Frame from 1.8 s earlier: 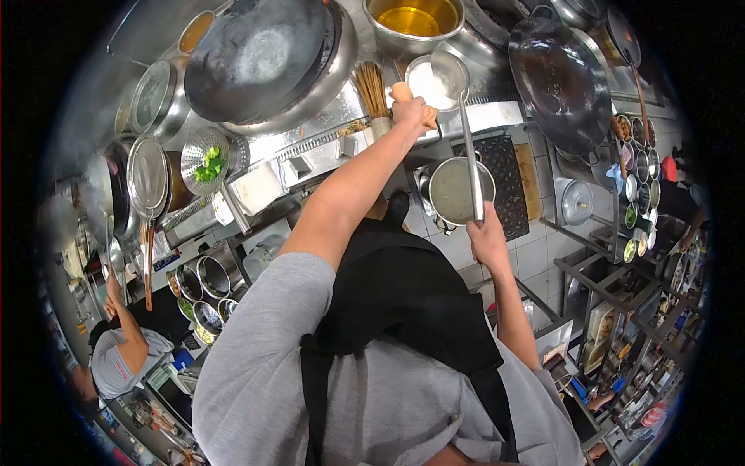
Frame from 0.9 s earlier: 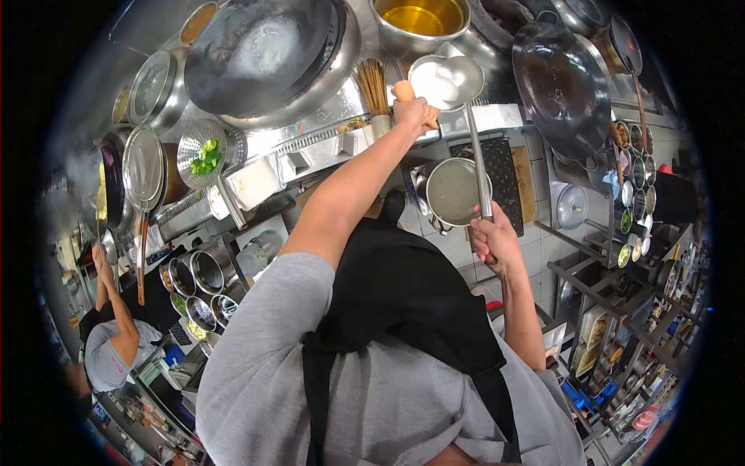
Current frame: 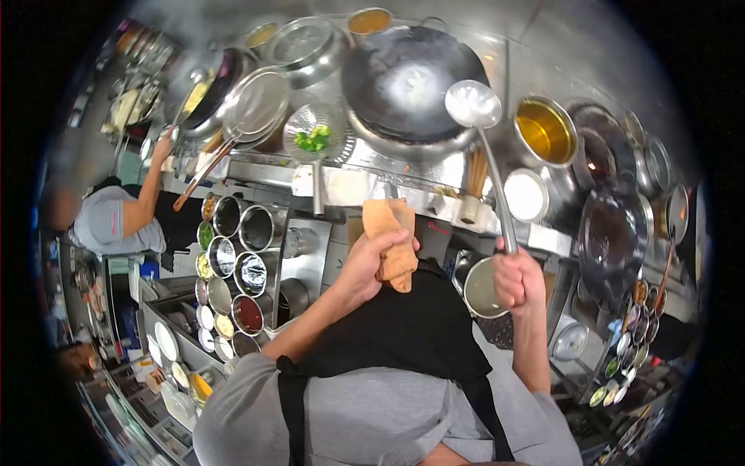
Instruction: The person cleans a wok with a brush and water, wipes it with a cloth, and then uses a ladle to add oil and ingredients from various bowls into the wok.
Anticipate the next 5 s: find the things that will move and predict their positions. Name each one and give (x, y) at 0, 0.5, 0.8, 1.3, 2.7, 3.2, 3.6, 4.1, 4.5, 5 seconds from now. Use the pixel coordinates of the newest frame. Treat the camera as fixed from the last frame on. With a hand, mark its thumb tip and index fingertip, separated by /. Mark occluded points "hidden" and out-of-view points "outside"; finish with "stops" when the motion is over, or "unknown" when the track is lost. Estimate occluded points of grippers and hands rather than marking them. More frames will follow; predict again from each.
long-handled steel ladle: (491, 163) (364, 27) (326, 8) (384, 44) (438, 112) (437, 118) (439, 99) (455, 86) (460, 97) (453, 111)
orange cloth: (391, 239) (249, 208) (217, 218) (259, 188) (389, 138) (344, 186) (284, 344) (316, 424) (307, 426) (278, 317)
small steel ingredient bowl: hidden hidden hidden hidden hidden hidden (287, 426) (287, 426) (282, 421) (271, 276)
left hand: (402, 231)/(408, 229) (251, 200)/(264, 192) (216, 211)/(228, 203) (260, 180)/(274, 178) (393, 126)/(397, 130) (348, 171)/(362, 173) (280, 337)/(284, 334) (304, 428)/(307, 419) (295, 420)/(297, 415) (281, 305)/(281, 299)
right hand: (511, 256)/(504, 244) (338, 38)/(350, 39) (298, 13)/(306, 11) (355, 58)/(347, 58) (434, 151)/(439, 156) (434, 161)/(433, 163) (434, 163)/(442, 161) (446, 151)/(452, 160) (450, 168)/(451, 171) (459, 168)/(461, 172)

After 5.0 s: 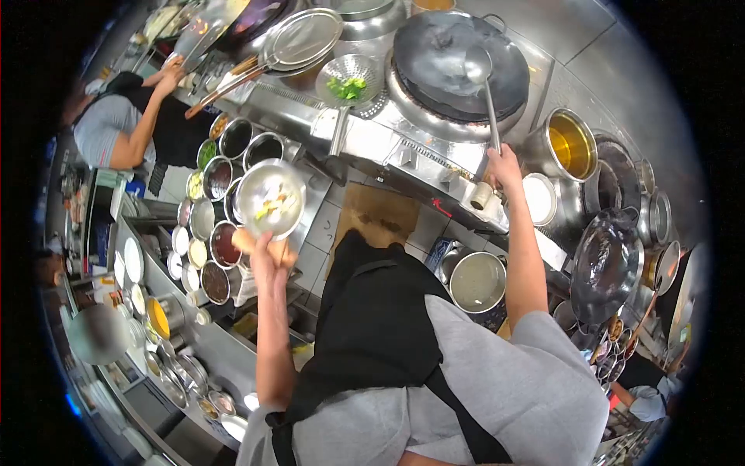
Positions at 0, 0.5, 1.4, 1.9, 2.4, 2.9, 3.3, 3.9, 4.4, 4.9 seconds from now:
long-handled steel ladle: (489, 103) (485, 124) (485, 134) (445, 114) (483, 109) (463, 109) (453, 121) (464, 108) (510, 101) (494, 99)
orange cloth: (263, 247) (386, 36) (448, 30) (428, 12) (264, 93) hidden hidden (287, 296) (304, 124) (425, 94)
small steel ingredient bowl: (270, 199) (426, 29) (467, 25) (435, 17) (307, 65) hidden hidden hidden hidden hidden
left hand: (270, 234)/(271, 228) (402, 38)/(390, 29) (434, 36)/(439, 25) (419, 23)/(416, 8) (281, 85)/(274, 78) (296, 361)/(294, 352) (292, 353)/(288, 348) (290, 303)/(279, 294) (323, 124)/(331, 123) (417, 102)/(423, 83)
right hand: (488, 148)/(489, 153) (478, 166)/(481, 164) (462, 162)/(467, 164) (465, 158)/(472, 152) (491, 144)/(491, 148) (477, 146)/(467, 150) (443, 231)/(449, 212) (468, 134)/(461, 137) (505, 132)/(506, 137) (465, 106)/(470, 113)

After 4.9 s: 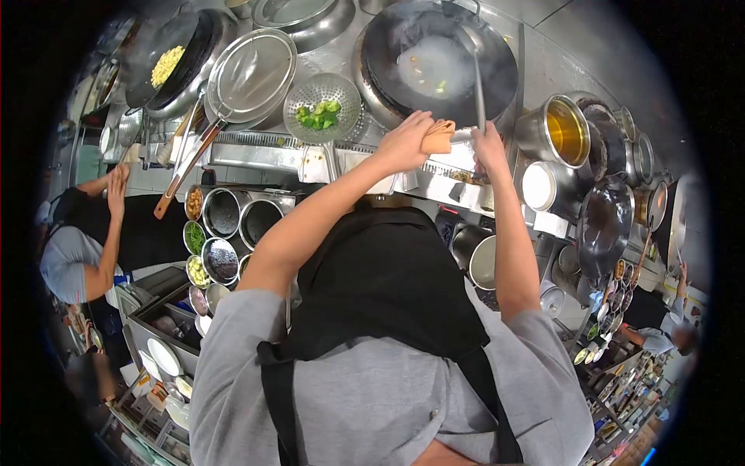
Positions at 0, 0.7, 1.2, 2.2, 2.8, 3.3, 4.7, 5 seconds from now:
long-handled steel ladle: (480, 91) (484, 116) (483, 97) (457, 126) (486, 102) (455, 103) (473, 94) (415, 104)
orange cloth: (436, 136) (436, 132) (437, 133) (436, 135) (408, 137) (384, 187) (439, 127) (415, 153)
left hand: (430, 147)/(432, 123) (429, 146)/(432, 123) (428, 144)/(433, 123) (425, 143)/(431, 123) (417, 145)/(416, 128) (397, 178)/(410, 168) (444, 121)/(457, 126) (413, 173)/(415, 145)
right hand: (473, 132)/(476, 133) (495, 167)/(491, 166) (484, 141)/(484, 140) (500, 188)/(498, 182) (482, 146)/(480, 149) (471, 149)/(467, 149) (459, 162)/(453, 157) (486, 102)/(482, 91)

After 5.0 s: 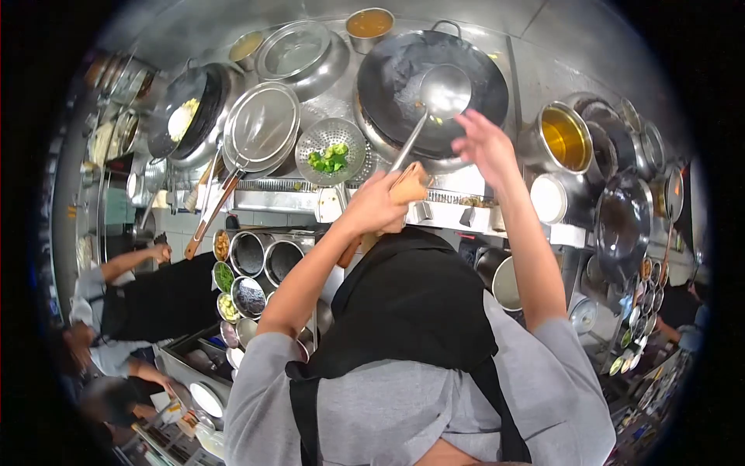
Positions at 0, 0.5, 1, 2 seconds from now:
long-handled steel ladle: (413, 137) (396, 139) (389, 112) (415, 108)
orange cloth: (407, 186) (386, 208) (378, 167) (415, 150)
left hand: (408, 206)/(407, 179) (393, 222)/(387, 198) (390, 175)/(385, 159) (402, 158)/(407, 138)
right hand: (467, 127)/(465, 116) (558, 216)/(526, 163) (604, 301)/(618, 257) (507, 215)/(511, 204)

